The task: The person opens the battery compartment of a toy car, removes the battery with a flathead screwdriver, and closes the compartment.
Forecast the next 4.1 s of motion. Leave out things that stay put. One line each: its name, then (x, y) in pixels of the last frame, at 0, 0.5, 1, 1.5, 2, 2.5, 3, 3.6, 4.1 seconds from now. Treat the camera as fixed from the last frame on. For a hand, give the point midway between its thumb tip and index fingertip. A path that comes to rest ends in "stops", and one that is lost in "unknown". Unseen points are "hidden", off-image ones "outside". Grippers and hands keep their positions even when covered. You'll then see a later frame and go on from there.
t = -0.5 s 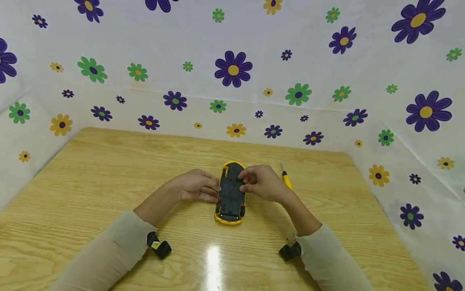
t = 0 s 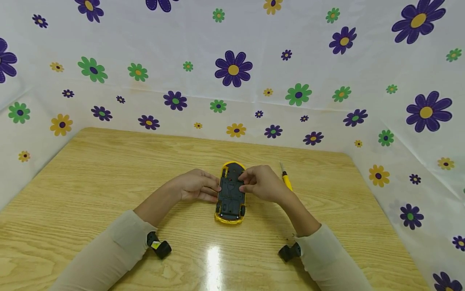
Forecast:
yellow toy car: (231, 192) (231, 192) (231, 192) (232, 192) (228, 191) (221, 186) (215, 184) (211, 181) (213, 180)
left hand: (223, 185) (223, 184) (223, 185) (223, 184) (221, 181) (215, 176) (211, 173) (208, 170) (209, 168)
right hand: (240, 185) (239, 185) (239, 185) (239, 185) (233, 183) (222, 179) (216, 176) (212, 170) (215, 170)

